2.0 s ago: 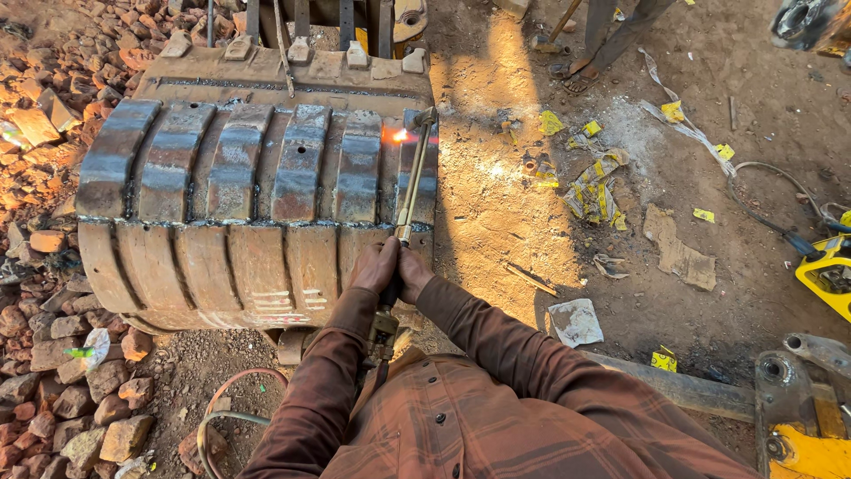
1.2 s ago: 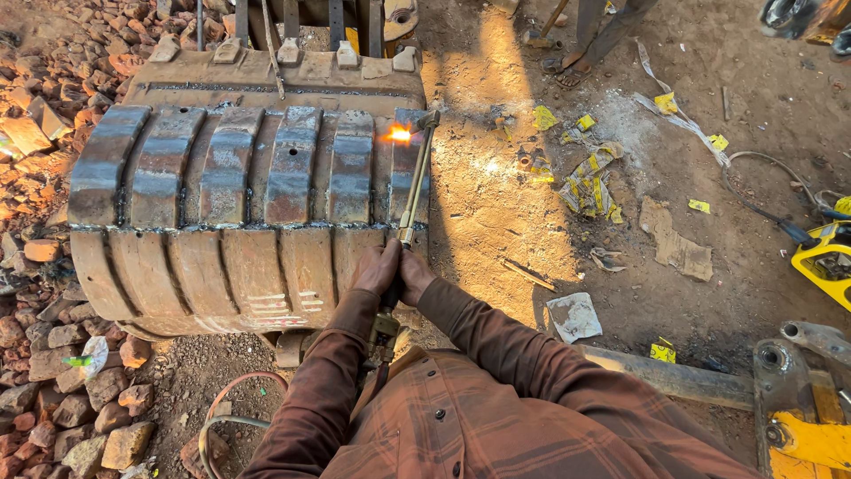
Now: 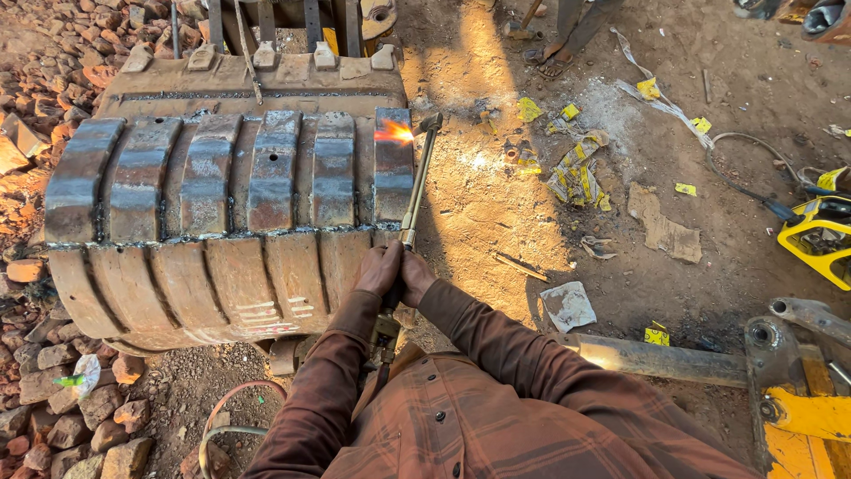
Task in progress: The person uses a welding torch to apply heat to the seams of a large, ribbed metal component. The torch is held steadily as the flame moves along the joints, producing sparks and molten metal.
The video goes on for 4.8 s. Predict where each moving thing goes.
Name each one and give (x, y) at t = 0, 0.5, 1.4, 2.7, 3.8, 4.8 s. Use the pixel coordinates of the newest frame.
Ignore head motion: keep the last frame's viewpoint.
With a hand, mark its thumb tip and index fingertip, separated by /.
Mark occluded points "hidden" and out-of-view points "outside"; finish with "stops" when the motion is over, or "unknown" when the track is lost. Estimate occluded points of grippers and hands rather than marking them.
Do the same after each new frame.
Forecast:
brass gas welding torch: (410, 225) (409, 225) (399, 226) (386, 226) (399, 228) (403, 228)
left hand: (395, 240)/(397, 262) (396, 241)/(395, 262) (387, 243)/(390, 264) (376, 246)/(378, 268) (386, 245)/(387, 265) (390, 243)/(391, 266)
right hand: (392, 243)/(375, 254) (393, 243)/(376, 254) (383, 247)/(366, 259) (371, 250)/(355, 260) (381, 250)/(365, 259) (384, 250)/(368, 258)

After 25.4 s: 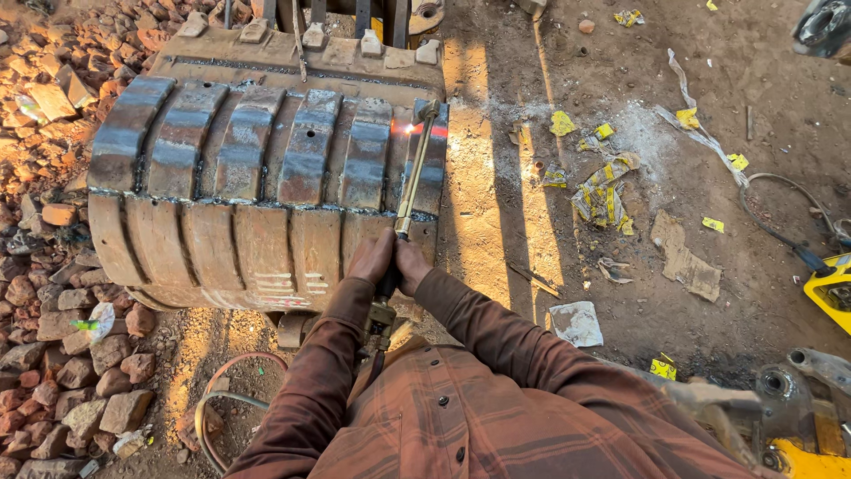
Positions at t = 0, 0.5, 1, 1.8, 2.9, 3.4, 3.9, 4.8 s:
brass gas welding torch: (404, 213) (413, 213) (425, 218) (427, 215) (414, 212) (410, 211) (408, 211) (420, 217)
left hand: (387, 228)/(392, 252) (395, 227)/(397, 252) (407, 229)/(408, 255) (410, 226)/(414, 253) (398, 225)/(399, 254) (395, 224)/(399, 247) (393, 225)/(398, 252) (403, 228)/(405, 259)
right hand: (391, 237)/(376, 243) (395, 235)/(380, 240) (407, 240)/(391, 244) (408, 236)/(393, 241) (397, 235)/(382, 241) (394, 235)/(379, 242) (391, 235)/(378, 242) (404, 239)/(388, 246)

